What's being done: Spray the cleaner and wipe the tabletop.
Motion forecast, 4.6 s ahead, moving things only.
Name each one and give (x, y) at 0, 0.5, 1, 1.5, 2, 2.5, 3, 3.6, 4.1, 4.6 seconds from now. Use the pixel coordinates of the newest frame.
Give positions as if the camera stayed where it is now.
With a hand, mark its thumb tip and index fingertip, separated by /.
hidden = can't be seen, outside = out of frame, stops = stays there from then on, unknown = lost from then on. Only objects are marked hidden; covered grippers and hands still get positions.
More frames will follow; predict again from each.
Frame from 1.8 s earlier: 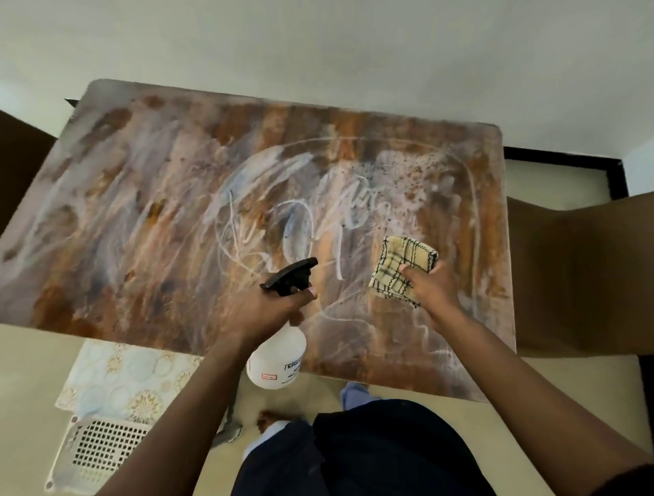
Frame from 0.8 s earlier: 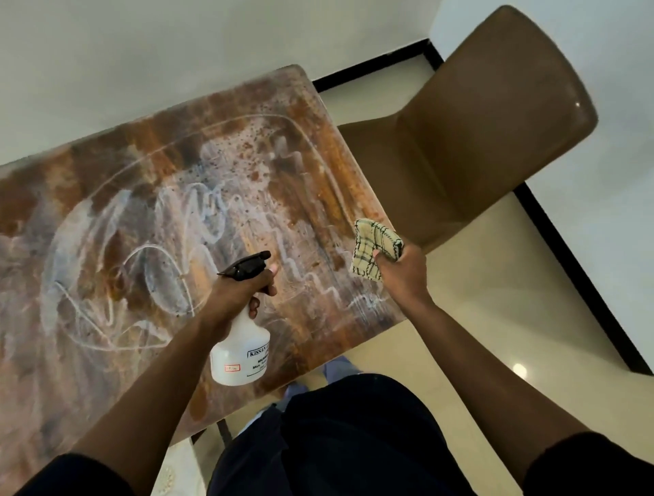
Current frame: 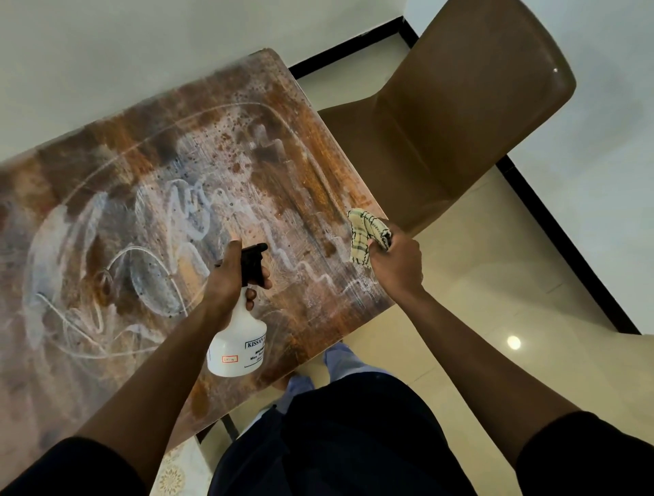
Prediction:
white spray bottle with black trigger: (240, 321) (240, 333) (247, 346) (256, 347) (259, 342) (267, 328) (281, 325) (284, 319) (288, 306) (284, 287)
folded yellow checkered cloth: (368, 234) (375, 236) (391, 239) (365, 240) (381, 280) (339, 285) (371, 245) (349, 213) (352, 224) (354, 224)
left hand: (234, 240)/(266, 249) (248, 246)/(275, 263) (271, 263)/(287, 299) (285, 263)/(304, 296) (281, 263)/(307, 279) (279, 249)/(306, 271) (294, 246)/(315, 286) (289, 242)/(314, 272) (279, 232)/(308, 253) (269, 214)/(297, 225)
right hand: (374, 239)/(378, 217) (380, 246)/(387, 219) (395, 254)/(401, 226) (367, 263)/(373, 225) (362, 310)/(364, 277) (330, 322)/(323, 290) (346, 271)/(351, 239) (331, 239)/(330, 211) (340, 261)/(335, 228) (342, 256)/(338, 220)

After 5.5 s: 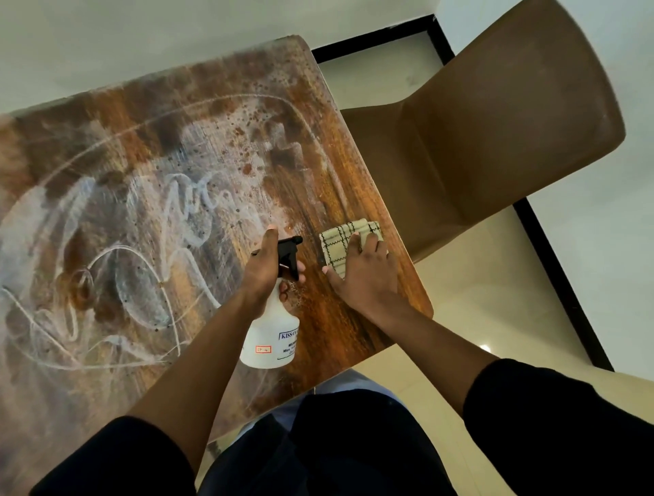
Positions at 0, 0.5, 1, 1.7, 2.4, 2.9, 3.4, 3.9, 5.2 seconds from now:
white spray bottle with black trigger: (274, 312) (273, 323) (280, 308) (295, 283) (290, 266) (298, 253) (320, 284) (324, 307) (308, 272)
folded yellow checkered cloth: (349, 245) (359, 264) (357, 222) (374, 234) (360, 227) (368, 206) (379, 210) (407, 259) (373, 204)
left hand: (271, 229)/(300, 244) (275, 237)/(302, 255) (270, 223)/(302, 238) (278, 197)/(310, 231) (266, 183)/(300, 216) (293, 168)/(322, 210) (325, 199)/(347, 247) (339, 223)/(352, 273) (307, 187)/(331, 234)
right hand: (327, 265)/(358, 237) (340, 294)/(345, 255) (327, 247)/(347, 209) (350, 262)/(361, 223) (340, 256)/(344, 219) (347, 231)/(357, 195) (356, 231)/(369, 199) (383, 274)/(401, 246) (352, 220)/(375, 194)

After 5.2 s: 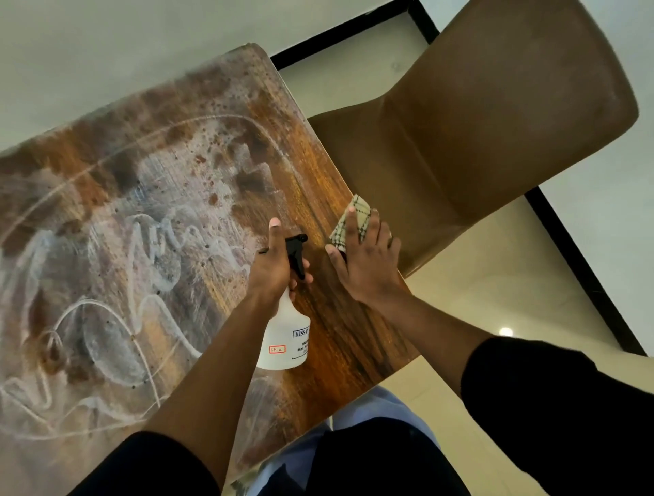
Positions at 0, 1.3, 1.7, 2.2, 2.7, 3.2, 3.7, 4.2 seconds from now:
white spray bottle with black trigger: (285, 313) (263, 304) (262, 300) (259, 284) (259, 246) (256, 228) (255, 219) (245, 208)
folded yellow checkered cloth: (354, 223) (329, 251) (280, 180) (327, 201) (324, 176) (300, 122) (306, 143) (306, 146)
left hand: (273, 219)/(309, 265) (233, 214)/(274, 243) (229, 211)/(273, 236) (227, 199)/(268, 225) (217, 158)/(263, 188) (223, 138)/(265, 181) (220, 129)/(263, 174) (211, 118)/(253, 152)
right hand: (331, 244)/(355, 211) (310, 291)/(308, 250) (262, 210)/(261, 175) (312, 230)/(310, 195) (307, 206)/(313, 167) (281, 147)/(289, 112) (286, 171)/(292, 136) (286, 177)/(296, 140)

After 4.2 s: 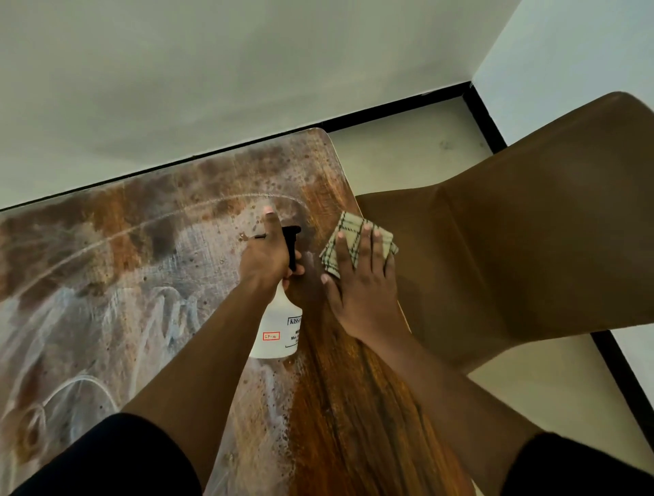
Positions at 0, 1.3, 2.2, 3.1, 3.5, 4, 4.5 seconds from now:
white spray bottle with black trigger: (280, 304) (234, 256) (200, 286) (158, 287) (111, 296) (94, 300) (74, 302)
folded yellow checkered cloth: (358, 245) (310, 142) (234, 177) (233, 164) (158, 198) (211, 161) (165, 186)
left hand: (264, 207)/(300, 242) (206, 155)/(251, 178) (150, 185)/(205, 211) (98, 205)/(155, 219) (84, 212)/(111, 227) (72, 215)/(93, 226) (49, 216)/(70, 234)
right hand: (330, 274)/(347, 235) (279, 165)/(294, 132) (211, 209)/(211, 172) (218, 189)/(221, 154) (141, 231)/(138, 196) (186, 182)/(200, 149) (150, 211)/(150, 175)

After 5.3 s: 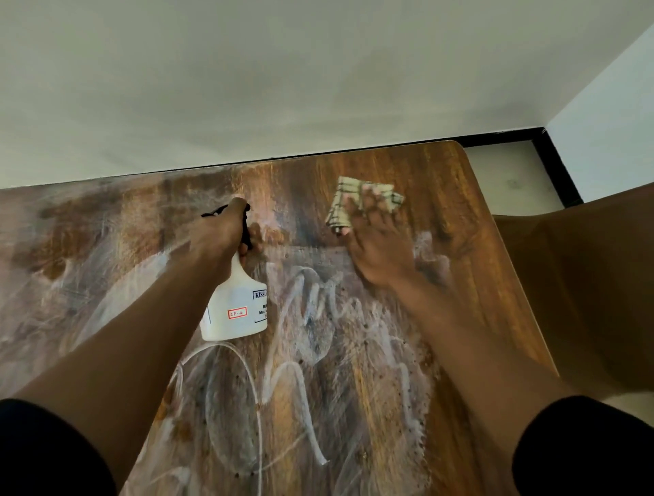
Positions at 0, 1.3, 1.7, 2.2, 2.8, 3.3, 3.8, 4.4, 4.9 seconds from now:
white spray bottle with black trigger: (238, 281) (308, 327) (246, 332) (187, 321) (101, 319) (99, 317) (133, 301) (128, 313) (51, 344)
folded yellow checkered cloth: (363, 205) (374, 255) (288, 240) (272, 197) (224, 192) (243, 169) (255, 168) (219, 184) (176, 186)
left hand: (240, 199)/(252, 211) (307, 240)/(317, 256) (235, 243)/(253, 253) (174, 227)/(196, 244) (66, 217)/(104, 231) (79, 215)/(112, 227) (116, 199)/(149, 216) (110, 212)/(143, 231) (8, 242)/(51, 258)
right hand: (346, 228)/(353, 193) (360, 283)/(355, 245) (275, 273)/(268, 236) (250, 225)/(255, 190) (197, 217)/(210, 181) (217, 186)/(231, 153) (237, 187)/(245, 153) (197, 208)/(202, 171) (162, 213)/(162, 174)

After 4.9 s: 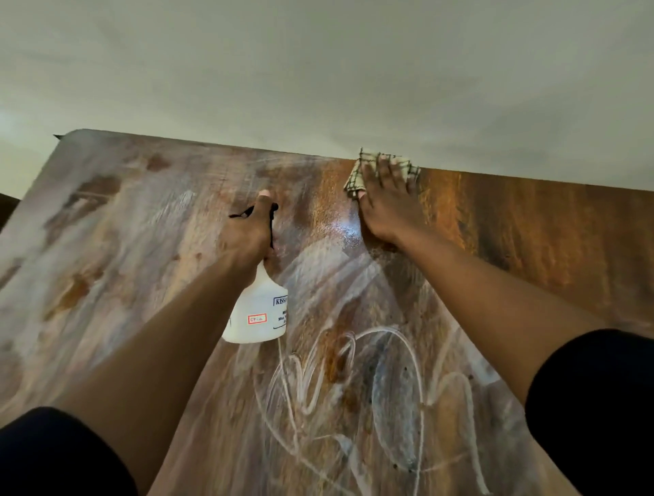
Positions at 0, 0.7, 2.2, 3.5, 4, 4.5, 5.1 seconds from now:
white spray bottle with black trigger: (262, 283) (222, 275) (223, 290) (171, 316) (130, 286) (132, 274) (108, 252)
folded yellow checkered cloth: (380, 175) (335, 162) (349, 181) (275, 191) (215, 199) (186, 196) (174, 186)
left hand: (262, 189)/(280, 211) (218, 183)/(238, 196) (212, 198)/(229, 220) (157, 223)/(180, 244) (114, 190)/(140, 211) (125, 183)/(145, 208) (84, 163)/(112, 183)
right hand: (360, 196)/(369, 162) (314, 179)/(325, 148) (328, 204)/(335, 172) (258, 215)/(256, 183) (209, 223)/(199, 194) (180, 220)/(170, 194) (172, 208)/(158, 182)

